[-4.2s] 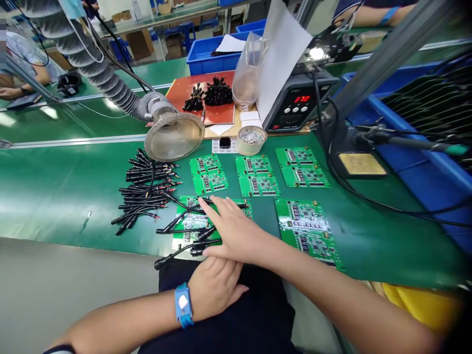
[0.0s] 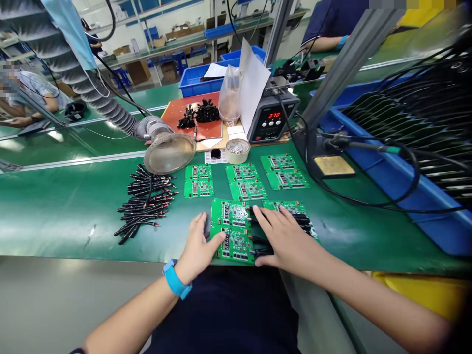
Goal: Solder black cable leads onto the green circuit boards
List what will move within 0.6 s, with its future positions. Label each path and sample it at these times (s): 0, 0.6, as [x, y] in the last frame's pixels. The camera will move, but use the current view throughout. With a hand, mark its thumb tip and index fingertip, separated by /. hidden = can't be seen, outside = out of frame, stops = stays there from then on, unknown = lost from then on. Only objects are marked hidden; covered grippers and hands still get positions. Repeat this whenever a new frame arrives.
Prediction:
left hand: [222, 230]/[209, 212] [232, 227]/[229, 220]

